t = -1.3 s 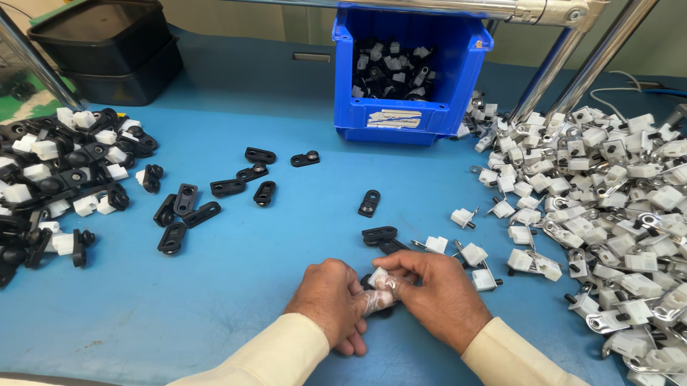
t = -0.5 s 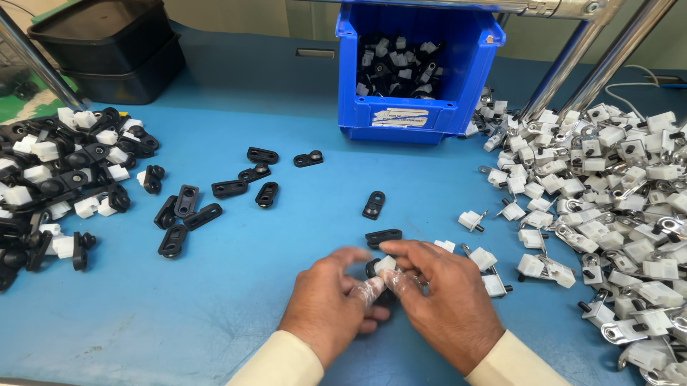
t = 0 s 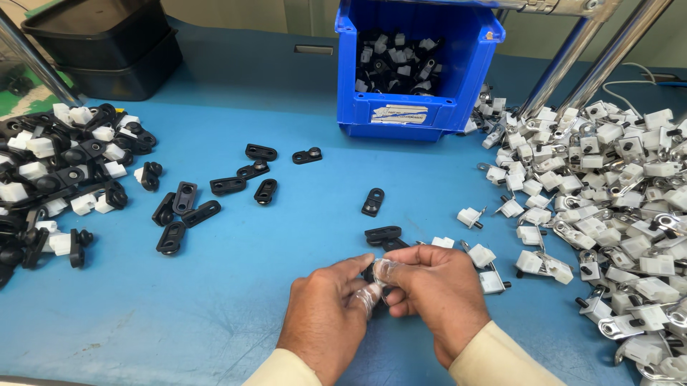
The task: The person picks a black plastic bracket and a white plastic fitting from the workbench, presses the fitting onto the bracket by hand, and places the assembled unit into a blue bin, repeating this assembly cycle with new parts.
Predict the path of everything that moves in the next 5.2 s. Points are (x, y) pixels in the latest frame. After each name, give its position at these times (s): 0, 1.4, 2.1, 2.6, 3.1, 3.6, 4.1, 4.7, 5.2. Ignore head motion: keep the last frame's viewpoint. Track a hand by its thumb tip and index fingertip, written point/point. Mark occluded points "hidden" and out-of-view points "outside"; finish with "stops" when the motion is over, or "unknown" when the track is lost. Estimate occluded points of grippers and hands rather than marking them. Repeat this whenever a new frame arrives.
black plastic bracket: (372, 278) (368, 290) (370, 284) (367, 277) (367, 276) (370, 279) (369, 271) (384, 271) (390, 283)
white fitting with metal tab: (382, 272) (369, 294) (370, 287) (367, 280) (367, 278) (373, 280) (366, 274) (380, 271) (390, 284)
left hand: (373, 292)/(370, 255) (373, 306)/(370, 281) (377, 296)/(370, 272) (375, 288)/(364, 267) (379, 285)/(364, 270) (379, 295)/(362, 264) (357, 266)/(365, 280) (372, 271)/(374, 280) (387, 290)/(383, 295)
right hand: (380, 263)/(382, 268) (394, 300)/(383, 282) (393, 281)/(385, 297) (391, 281)/(384, 292) (389, 278)/(383, 289) (394, 276)/(388, 285) (415, 251)/(403, 271) (408, 272)/(392, 283) (407, 271)/(400, 284)

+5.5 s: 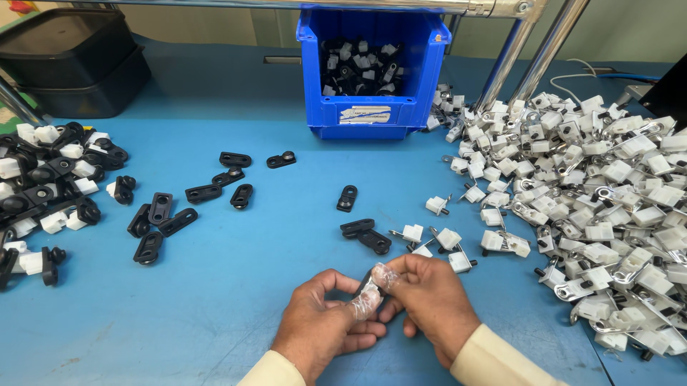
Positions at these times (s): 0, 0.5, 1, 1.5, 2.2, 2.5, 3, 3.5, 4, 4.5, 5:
white fitting with metal tab: (374, 285) (375, 293) (368, 280) (375, 281) (380, 193) hidden hidden hidden hidden hidden hidden
black plastic bracket: (242, 196) (242, 196) (242, 196) (242, 196) (242, 196) (242, 196) (267, 206) (299, 258) (311, 262) (359, 298) (371, 304)
white fitting with metal tab: (459, 262) (459, 262) (459, 262) (459, 262) (459, 262) (459, 262) (459, 262) (456, 266) (477, 274) (491, 270) (439, 285)
left hand: (374, 287)/(366, 294) (377, 290)/(369, 295) (364, 280)/(361, 292) (367, 283)/(368, 292) (333, 318)/(332, 310) (256, 231)/(243, 218) (263, 221)/(266, 200) (299, 256)/(296, 239) (311, 255)/(313, 245) (355, 294)/(352, 280) (366, 299)/(354, 289)
right hand: (379, 272)/(378, 284) (377, 272)/(377, 278) (387, 278)/(378, 269) (391, 294)/(385, 260) (394, 202)/(382, 177) (444, 201)/(438, 194) (486, 256)/(489, 243) (470, 275)/(448, 253) (486, 281)/(482, 270) (487, 277)/(484, 248) (438, 299)/(446, 271)

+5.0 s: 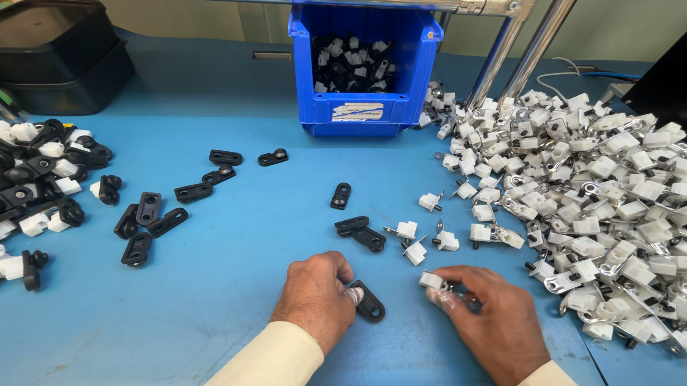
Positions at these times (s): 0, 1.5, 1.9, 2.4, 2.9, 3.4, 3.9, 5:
black plastic bracket: (366, 301) hidden hidden (375, 287) (376, 295) (378, 272) (364, 273) (363, 284)
white fitting with metal tab: (433, 281) (382, 287) (378, 290) (378, 272) (376, 274) (381, 259) (367, 271) (362, 285)
left hand: (360, 296)/(348, 286) (364, 290)/(361, 302) (360, 279)/(361, 288) (390, 288)/(360, 305) (357, 278)/(360, 291) (377, 274)/(370, 250) (369, 284)/(359, 254) (368, 291)/(357, 270)
right hand: (430, 294)/(438, 266) (387, 301)/(383, 275) (387, 298)/(373, 273) (386, 273)/(374, 259) (377, 275)/(371, 257) (383, 265)/(374, 240) (376, 258)/(372, 262) (376, 282)/(371, 287)

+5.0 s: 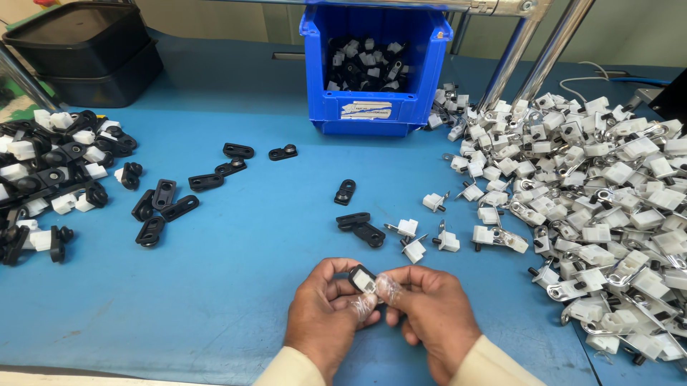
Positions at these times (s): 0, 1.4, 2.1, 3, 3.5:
black plastic bracket: (363, 281) (369, 259) (375, 265) (368, 274) (365, 275)
white fitting with metal tab: (364, 282) (368, 257) (374, 262) (369, 274) (361, 271)
left hand: (371, 290)/(362, 269) (362, 262)/(370, 268) (369, 265)/(374, 275) (367, 274)/(364, 287) (360, 265)/(360, 283)
right hand: (380, 282)/(376, 286) (379, 256)/(374, 268) (387, 258)/(379, 268) (378, 264)/(377, 282) (378, 276)/(368, 266)

